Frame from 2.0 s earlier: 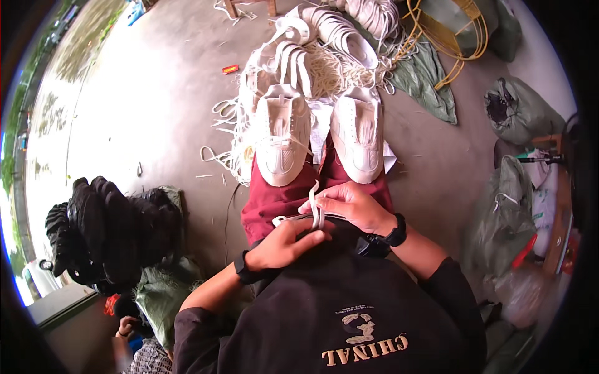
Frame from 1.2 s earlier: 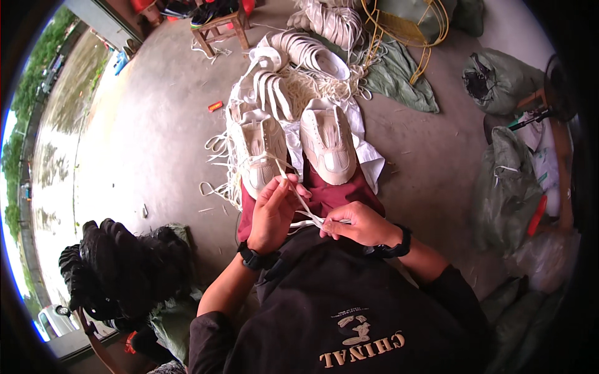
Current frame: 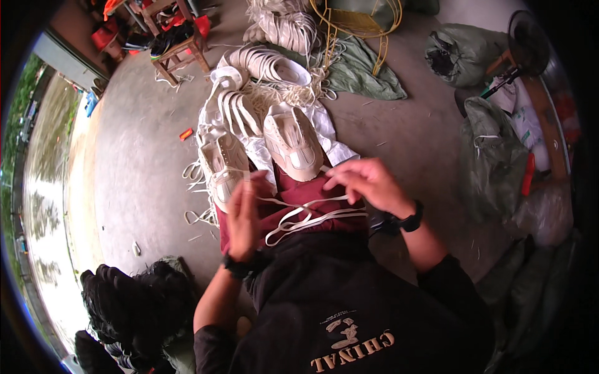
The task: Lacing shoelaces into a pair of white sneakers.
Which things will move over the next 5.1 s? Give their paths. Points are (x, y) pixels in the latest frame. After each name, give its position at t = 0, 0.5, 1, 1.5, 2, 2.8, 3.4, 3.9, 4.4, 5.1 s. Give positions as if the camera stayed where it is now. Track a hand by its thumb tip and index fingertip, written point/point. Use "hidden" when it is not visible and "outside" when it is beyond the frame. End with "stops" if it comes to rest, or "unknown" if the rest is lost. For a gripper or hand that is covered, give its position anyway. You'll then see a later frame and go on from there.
flat white shoelace: (304, 217) (328, 203) (299, 184) (301, 169) (298, 170) (293, 169) (293, 166) (297, 165) (299, 163) (287, 166)
white sneaker: (293, 142) (293, 142) (293, 142) (293, 142) (289, 135) (287, 131) (286, 128) (286, 125) (287, 121) (290, 115)
left hand: (251, 180)/(270, 177) (117, 198)/(125, 178) (268, 124)/(278, 129) (282, 117)/(281, 128) (284, 118)/(276, 129) (281, 121)/(279, 117) (279, 122)/(277, 118) (285, 124)/(278, 123) (274, 118)/(274, 120) (154, 152)/(158, 157)
right hand: (343, 171)/(331, 174) (480, 115)/(477, 111) (310, 113)/(310, 121) (300, 112)/(305, 115) (294, 114)/(303, 116) (290, 116)/(306, 118) (293, 118)/(305, 119) (297, 118)/(310, 119) (300, 118)/(312, 118) (312, 116)/(317, 120)

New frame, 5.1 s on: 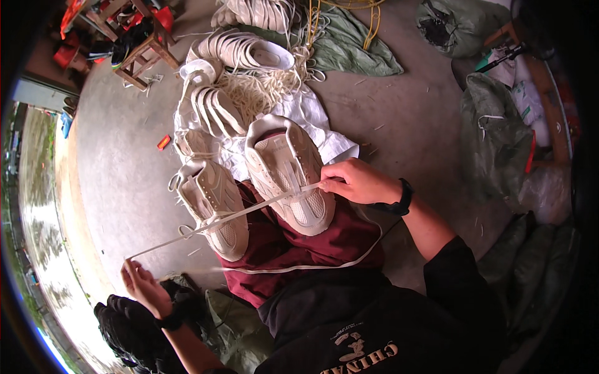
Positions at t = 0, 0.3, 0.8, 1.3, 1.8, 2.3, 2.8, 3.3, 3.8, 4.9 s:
flat white shoelace: (299, 267) (284, 268) (266, 269) (257, 216) (253, 216) (253, 216) (252, 218) (249, 219) (235, 224) (182, 275)
white sneaker: (289, 174) (288, 178) (288, 178) (288, 178) (288, 178) (288, 178) (288, 178) (288, 178) (295, 180) (298, 195)
left hand: (128, 259)/(135, 262) (112, 289)/(115, 286) (109, 314)/(106, 309) (105, 314)/(105, 309) (111, 321)/(99, 317) (119, 321)/(102, 315) (117, 328)/(98, 319) (109, 329)/(92, 321) (93, 321)/(90, 316) (95, 330)/(94, 328)
right hand: (325, 184)/(331, 184) (337, 186)/(338, 188) (339, 193)/(344, 203) (323, 181)/(331, 184) (306, 191)/(309, 181) (318, 189)/(317, 179) (305, 188)/(308, 182) (290, 185)/(278, 179) (285, 200)/(285, 197) (256, 248)/(261, 246)

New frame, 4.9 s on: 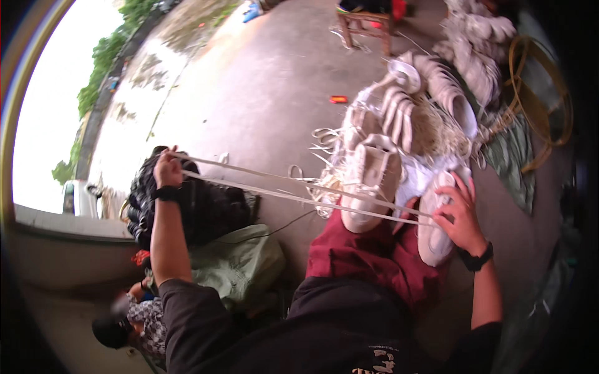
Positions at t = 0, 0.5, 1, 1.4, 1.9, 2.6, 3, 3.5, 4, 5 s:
flat white shoelace: (304, 192) (279, 194) (327, 200) (384, 198) (419, 212) (476, 241) (498, 277) (512, 323) hidden hidden
left hand: (168, 149)/(169, 146) (153, 155)/(156, 153) (181, 162)/(174, 150) (182, 143)/(187, 139) (174, 158)/(180, 153) (168, 145)/(169, 136) (148, 139)/(152, 130) (149, 151)/(157, 153) (135, 165)/(149, 153) unknown
right hand: (441, 216)/(444, 217) (433, 228)/(435, 227) (435, 212)/(439, 204) (463, 222)/(470, 220) (492, 234)/(488, 230) (533, 299)/(534, 291) unknown

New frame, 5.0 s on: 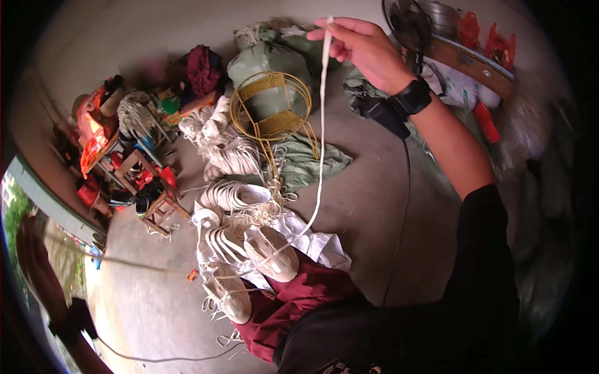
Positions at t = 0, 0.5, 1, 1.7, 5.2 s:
flat white shoelace: (292, 241) (267, 257) (260, 257) (156, 201) (117, 222)
right hand: (336, 26)/(319, 24) outside outside unknown

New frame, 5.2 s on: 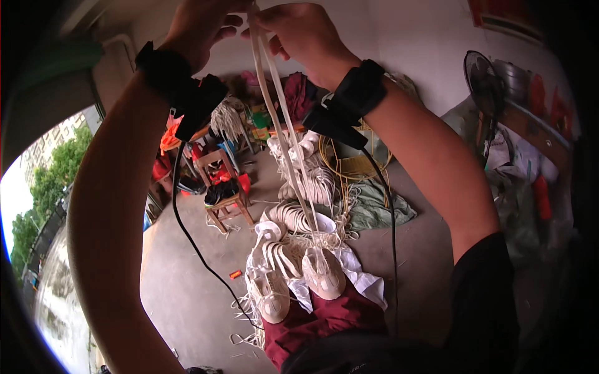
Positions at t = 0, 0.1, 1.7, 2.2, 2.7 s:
flat white shoelace: (295, 168) (297, 158) (314, 257) (318, 261) (313, 206)
left hand: outside/(246, 1) outside (133, 171)/(132, 163) unknown
right hand: (258, 11)/(255, 29) (256, 3)/(253, 24) (455, 97)/(453, 93) (426, 80)/(425, 85) (306, 33)/(300, 37)

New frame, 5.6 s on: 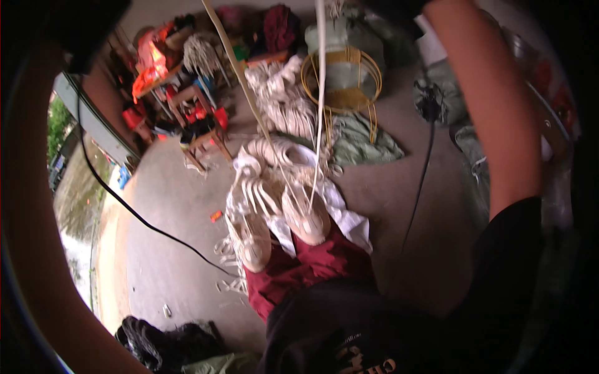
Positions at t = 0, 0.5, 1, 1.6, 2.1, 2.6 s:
flat white shoelace: (316, 164) (260, 36) (240, 23) (255, 29) (254, 6) (248, 0)

